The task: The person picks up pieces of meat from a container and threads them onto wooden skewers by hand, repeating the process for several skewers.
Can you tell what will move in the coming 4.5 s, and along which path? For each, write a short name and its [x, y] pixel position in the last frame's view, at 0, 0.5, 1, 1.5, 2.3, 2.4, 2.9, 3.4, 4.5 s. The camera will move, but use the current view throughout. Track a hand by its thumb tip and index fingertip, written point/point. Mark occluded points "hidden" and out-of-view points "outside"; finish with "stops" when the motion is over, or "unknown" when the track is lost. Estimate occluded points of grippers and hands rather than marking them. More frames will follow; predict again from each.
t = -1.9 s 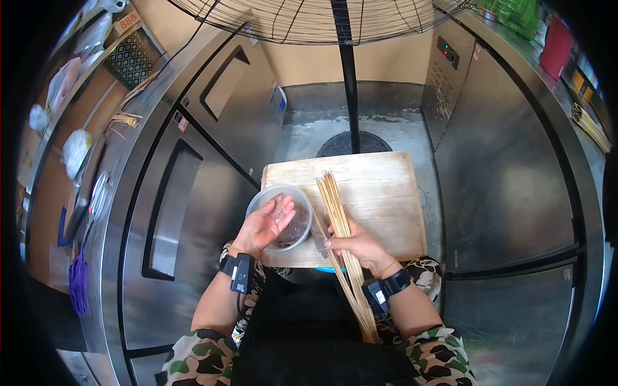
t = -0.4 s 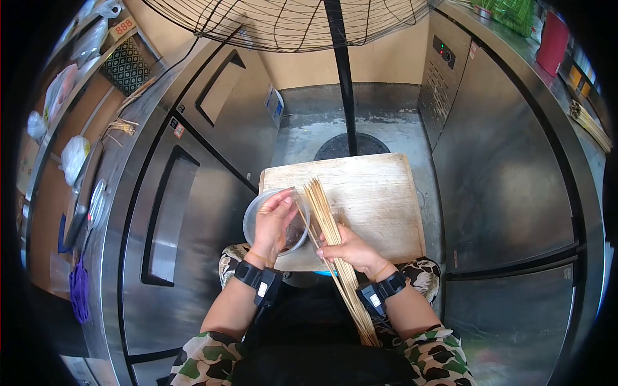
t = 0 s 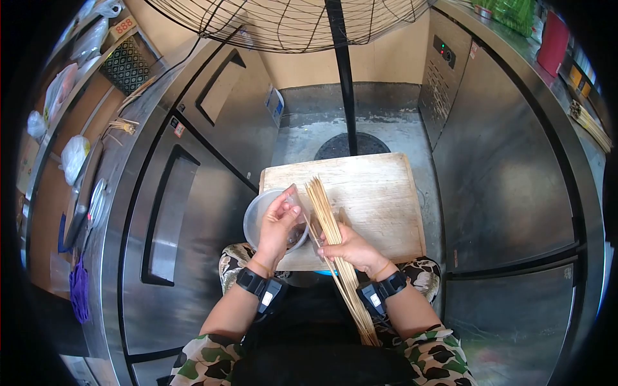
thin meat slice: [292, 195] [298, 208] [297, 208] [303, 207] [324, 238] [324, 233] [318, 234] [317, 236] hidden
thin meat slice: hidden hidden hidden hidden hidden hidden hidden [285, 215] [294, 199]
left hand: [299, 209]/[295, 190] [291, 198]/[296, 196] [287, 200]/[290, 193] [297, 202]/[300, 195] [321, 247]/[326, 234] [312, 233]/[315, 222] [297, 227]/[296, 218] [278, 208]/[287, 210] [292, 198]/[300, 198]
right hand: [319, 252]/[323, 238] [319, 255]/[321, 241] [319, 254]/[320, 239] [320, 252]/[321, 237] [329, 245]/[329, 230] [332, 241]/[334, 222] [334, 241]/[330, 226] [332, 241]/[329, 224] [322, 248]/[323, 236]

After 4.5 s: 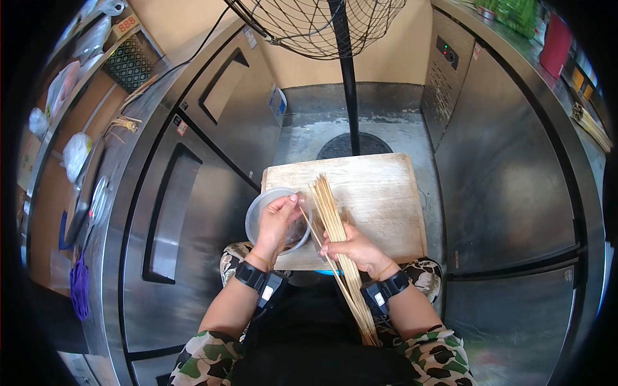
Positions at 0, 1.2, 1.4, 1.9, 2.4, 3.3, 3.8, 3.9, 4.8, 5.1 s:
thin meat slice: [296, 199] [298, 202] [300, 204] [304, 205] [326, 238] [319, 240] hidden hidden hidden hidden
thin meat slice: hidden hidden hidden hidden hidden hidden [290, 224] [283, 210] [286, 185] [290, 188]
left hand: [294, 198]/[302, 197] [288, 195]/[292, 190] [288, 195]/[290, 189] [306, 213]/[297, 199] [319, 240]/[318, 222] [293, 242]/[287, 237] [292, 222]/[291, 222] [283, 206]/[286, 205] [292, 192]/[291, 187] [294, 195]/[290, 192]

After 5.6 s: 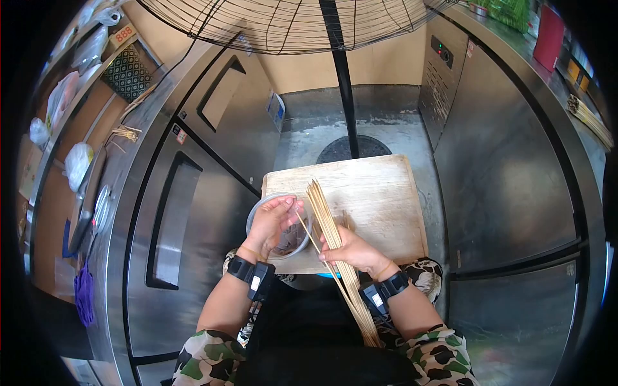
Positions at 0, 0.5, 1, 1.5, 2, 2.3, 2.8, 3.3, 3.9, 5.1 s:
thin meat slice: [294, 206] [293, 205] [302, 214] [315, 230] [320, 239] [318, 240] hidden hidden hidden hidden
thin meat slice: hidden hidden hidden hidden hidden hidden [274, 217] [277, 199] [288, 193] [299, 213]
left hand: [289, 200]/[295, 198] [285, 201]/[289, 194] [292, 205]/[296, 197] [317, 234]/[310, 214] [276, 235]/[277, 226] [276, 238]/[278, 233] [270, 210]/[278, 212] [273, 194]/[279, 190] [289, 193]/[294, 189] [284, 201]/[287, 196]
right hand: [321, 257]/[323, 241] [321, 256]/[321, 241] [322, 255]/[324, 239] [326, 249]/[329, 233] [333, 244]/[333, 229] [336, 244]/[331, 228] [329, 245]/[326, 228] [322, 250]/[325, 237] stops

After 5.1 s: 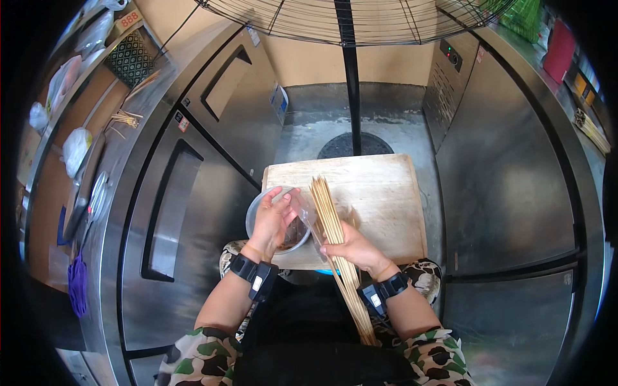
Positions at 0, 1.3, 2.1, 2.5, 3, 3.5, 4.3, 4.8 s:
bundle of wooden skewers: [344, 260] [351, 264] [360, 264] [354, 262] [351, 261] stops
thin meat slice: [301, 207] [319, 211] [323, 241] [322, 237] hidden hidden hidden hidden
thin meat slice: hidden hidden hidden hidden [283, 207] [292, 183] [303, 198] [311, 216]
left hand: [287, 195]/[290, 190] [324, 220]/[310, 192] [310, 221]/[314, 218] [301, 225]/[292, 226] [280, 200]/[281, 198] [291, 184]/[293, 177] [296, 187]/[297, 186] [306, 205]/[311, 205]
right hand: [321, 250]/[324, 234] [333, 250]/[332, 233] [350, 247]/[346, 232] [341, 247]/[335, 228] [338, 247]/[334, 229] [331, 252]/[331, 237] stops

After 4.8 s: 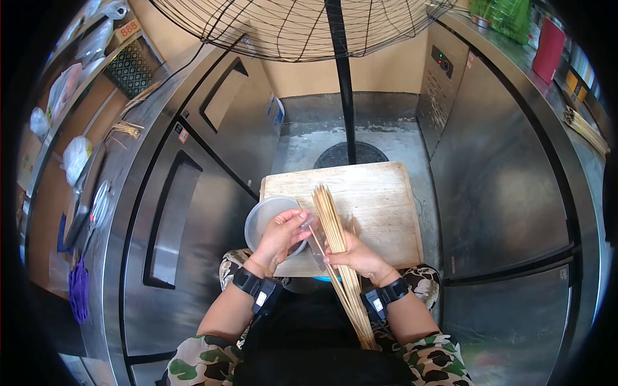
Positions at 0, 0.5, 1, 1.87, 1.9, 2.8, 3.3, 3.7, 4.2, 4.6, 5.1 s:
thin meat slice: [308, 224] [303, 215] [307, 218] [321, 244] [321, 243] hidden hidden hidden hidden hidden hidden
thin meat slice: hidden hidden hidden hidden hidden [282, 207] [296, 192] [304, 203] [304, 204] [303, 208] [310, 215]
left hand: [302, 214]/[307, 213] [293, 199]/[296, 193] [311, 223]/[301, 208] [280, 228]/[284, 225] [280, 229]/[283, 226] [280, 206]/[283, 202] [293, 193]/[296, 187] [298, 202]/[302, 204] [298, 201]/[301, 195] [295, 203]/[297, 199] [304, 209]/[304, 201]
right hand: [324, 260]/[325, 243] [324, 261]/[325, 246] [329, 256]/[330, 242] [337, 250]/[333, 237] [337, 251]/[333, 237] [329, 254]/[329, 239] [326, 258]/[327, 243] stops

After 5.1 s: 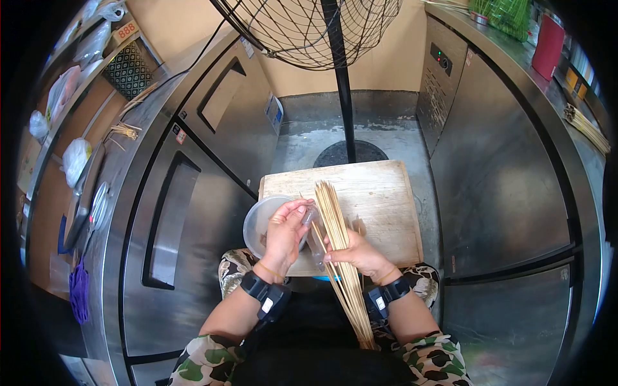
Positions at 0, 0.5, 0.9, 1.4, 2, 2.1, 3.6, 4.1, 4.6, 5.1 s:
thin meat slice: [309, 214] [323, 241] [320, 240] hidden hidden hidden hidden hidden hidden hidden
thin meat slice: hidden hidden hidden [288, 233] [291, 196] [296, 194] [302, 209] [310, 215] [329, 243] [319, 242]
left hand: [303, 208]/[303, 200] [320, 240]/[319, 227] [289, 224]/[285, 222] [290, 236]/[283, 233] [286, 198]/[292, 190] [290, 197]/[296, 188] [292, 198]/[293, 189] [306, 218]/[298, 197] [326, 249]/[328, 221] [291, 227]/[285, 221]
right hand: [327, 258]/[325, 242] [331, 253]/[329, 238] [334, 250]/[330, 229] [331, 251]/[328, 236] [323, 256]/[325, 244] [323, 255]/[326, 244] [323, 258]/[324, 244] [324, 257]/[327, 242] [332, 249]/[330, 236] [335, 249]/[332, 233]

